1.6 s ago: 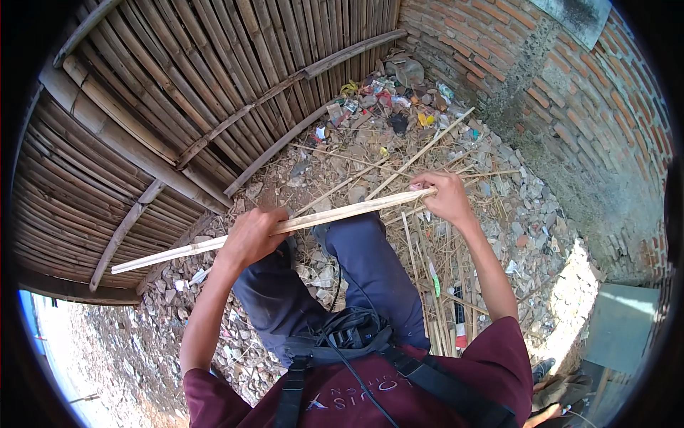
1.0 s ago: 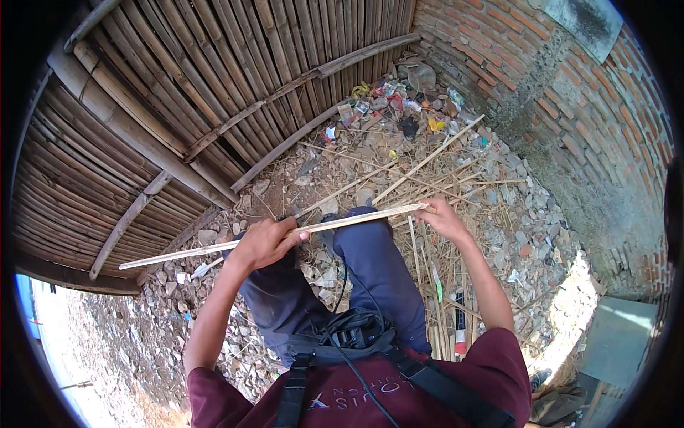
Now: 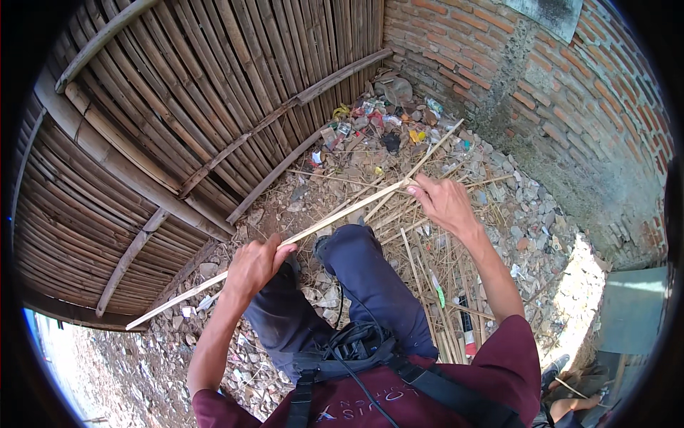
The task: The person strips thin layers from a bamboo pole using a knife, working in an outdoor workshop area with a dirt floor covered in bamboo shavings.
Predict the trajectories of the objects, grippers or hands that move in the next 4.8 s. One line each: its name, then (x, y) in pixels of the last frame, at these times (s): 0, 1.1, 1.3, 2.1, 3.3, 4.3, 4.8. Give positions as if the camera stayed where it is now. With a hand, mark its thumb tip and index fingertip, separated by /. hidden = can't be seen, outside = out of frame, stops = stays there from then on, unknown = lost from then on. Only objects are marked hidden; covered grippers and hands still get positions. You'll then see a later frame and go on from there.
long pointed bamboo strip: (276, 248) (248, 246) (263, 234) (287, 241) (303, 275) (304, 285) (303, 283)
knife with green handle: (438, 289) (433, 290) (438, 286) (464, 274) (374, 156) stops
left hand: (294, 248)/(273, 249) (272, 231)/(260, 240) (279, 221)/(269, 232) (308, 221)/(294, 233) (181, 374)/(276, 379) outside outside
right hand: (412, 191)/(422, 189) (435, 288)/(442, 286) (438, 295)/(443, 294) (465, 276)/(459, 277) (357, 169)/(370, 163) stops

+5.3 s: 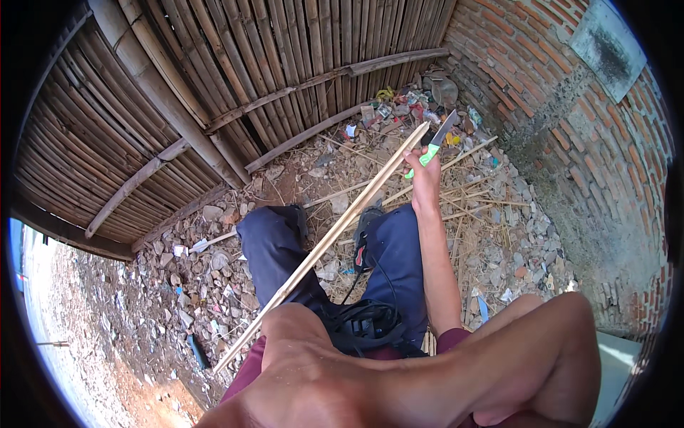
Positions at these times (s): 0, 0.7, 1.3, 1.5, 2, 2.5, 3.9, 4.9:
long pointed bamboo strip: (318, 248) (335, 238) (333, 202) (341, 191) (343, 188) (354, 192) (350, 191) (349, 194)
knife with green handle: (434, 144) (436, 151) (394, 151) (385, 141) (368, 152) (405, 132) (403, 132) (408, 126)
left hand: (275, 403)/outside (338, 254)/(329, 243) (348, 183)/(349, 200) (357, 163)/(359, 182) (352, 166)/(355, 185) (361, 181)/(362, 201) (360, 176)/(361, 195) (384, 169)/(373, 163)
right hand: (406, 159)/(419, 157) (405, 157)/(420, 156) (402, 157)/(398, 149) (393, 156)/(390, 149) (386, 155)/(381, 153) (411, 140)/(408, 140) (411, 143)/(409, 146) (390, 126)/(383, 133)

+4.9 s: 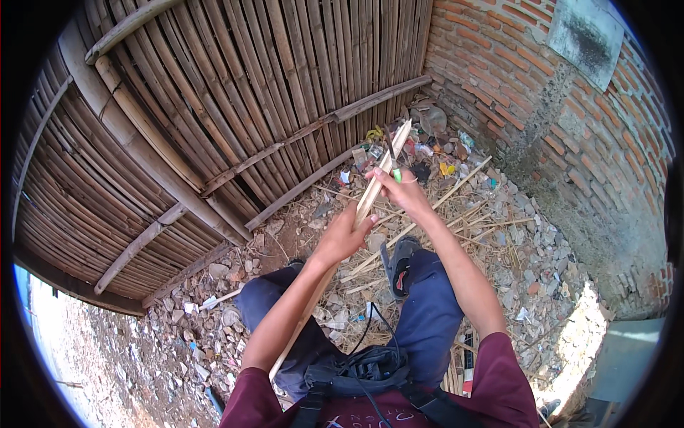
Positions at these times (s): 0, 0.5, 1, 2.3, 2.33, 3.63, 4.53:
knife with green handle: (395, 168) (407, 176) (376, 196) (367, 200) (366, 202) (430, 170) (410, 172)
left hand: (375, 218)/(364, 211) (352, 211)/(354, 226) (350, 212)/(354, 228) (353, 218)/(358, 234) (354, 218)/(359, 235) (362, 233)/(362, 251) (352, 225)/(371, 237)
right hand: (376, 172)/(371, 178) (391, 188)/(395, 187) (374, 206)/(386, 200) (383, 202)/(384, 193) (381, 206)/(382, 197) (425, 175)/(424, 181) (412, 182)/(407, 181)

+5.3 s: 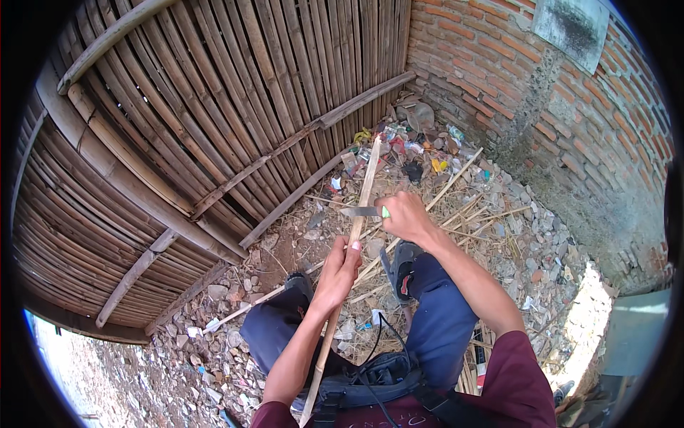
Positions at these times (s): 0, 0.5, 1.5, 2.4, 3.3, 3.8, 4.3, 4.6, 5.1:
long pointed bamboo strip: (344, 276) (346, 278) (346, 283) (341, 278) (338, 278) (337, 282) (343, 290) (342, 285) (348, 285)
knife with green handle: (375, 212) (370, 221) (420, 161) (371, 214) (372, 197) (371, 201) (427, 164) (414, 175) (410, 176)
left hand: (356, 243)/(359, 249) (362, 247)/(354, 250) (370, 256)/(362, 259) (349, 244)/(354, 263) (344, 238)/(345, 264) (346, 244)/(348, 256) (357, 260)/(356, 272) (351, 249)/(351, 274) (354, 248)/(359, 278)
right hand: (391, 215)/(380, 210) (384, 226)/(379, 222) (419, 173)/(420, 179) (382, 218)/(381, 218) (384, 203)/(383, 203) (381, 208)/(381, 206) (426, 171)/(431, 175) (410, 184)/(410, 191) (408, 187)/(407, 193)

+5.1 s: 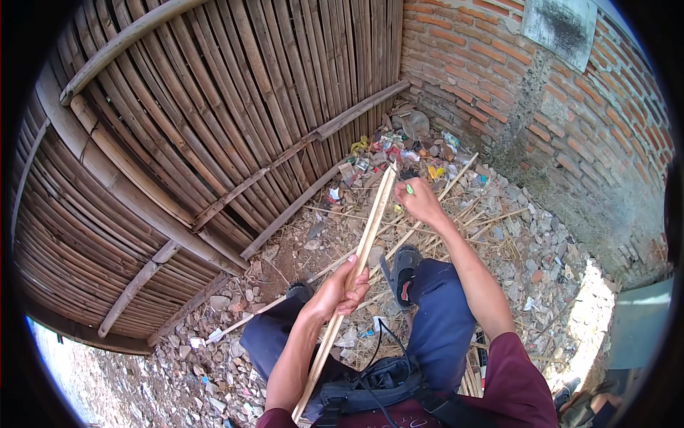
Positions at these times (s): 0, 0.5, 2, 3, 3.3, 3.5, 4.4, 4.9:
long pointed bamboo strip: (347, 290) (348, 291) (348, 290) (349, 296) (333, 294) (342, 295) stops
knife with green handle: (405, 183) (405, 183) (402, 190) (408, 179) (420, 179) (408, 182) (394, 187) (413, 176)
left hand: (353, 254)/(358, 283) (353, 255)/(359, 284) (358, 259)/(356, 284) (369, 270)/(361, 282) (353, 264)/(345, 282) (361, 265)/(356, 288) stops
right hand: (403, 194)/(402, 200) (404, 194)/(397, 188) (395, 196)/(398, 189) (414, 193)/(416, 191) (417, 181)/(421, 186) (402, 186)/(407, 192) (404, 194)/(404, 195) (420, 186)/(420, 186)

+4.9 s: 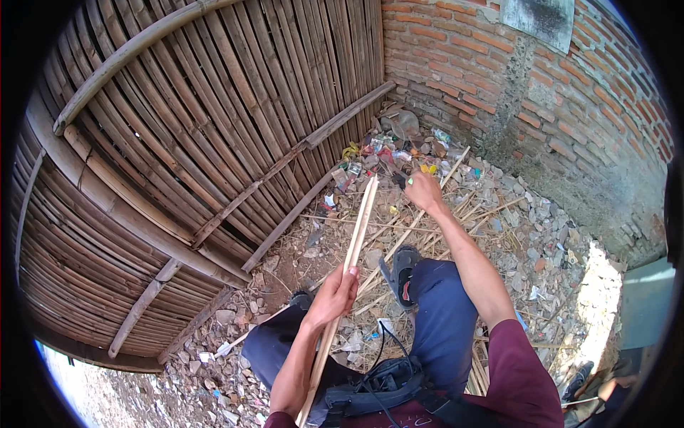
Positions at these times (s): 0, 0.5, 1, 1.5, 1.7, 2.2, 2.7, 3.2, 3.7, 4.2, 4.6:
knife with green handle: (405, 177) (395, 188) (396, 189) (415, 179) (414, 180) (414, 169) (411, 170) (414, 172) (407, 178) (387, 208) (391, 216)
left hand: (356, 269)/(359, 281) (353, 265)/(357, 282) (359, 270)/(358, 287) (359, 271)/(358, 286) (354, 267)/(354, 283) (357, 268)/(357, 284) (357, 266)/(356, 283) (359, 270)/(359, 285) (357, 264)/(358, 281) (342, 259)/(362, 274) (340, 258)/(364, 270)
right hand: (412, 186)/(412, 186) (391, 198)/(394, 201) (395, 195)/(395, 198) (416, 188)/(415, 191) (405, 188)/(397, 193) (386, 183)/(381, 175) (385, 186)/(382, 177) (389, 190)/(387, 182) (396, 185)/(383, 183) (399, 211)/(389, 212) (389, 220)/(382, 204)

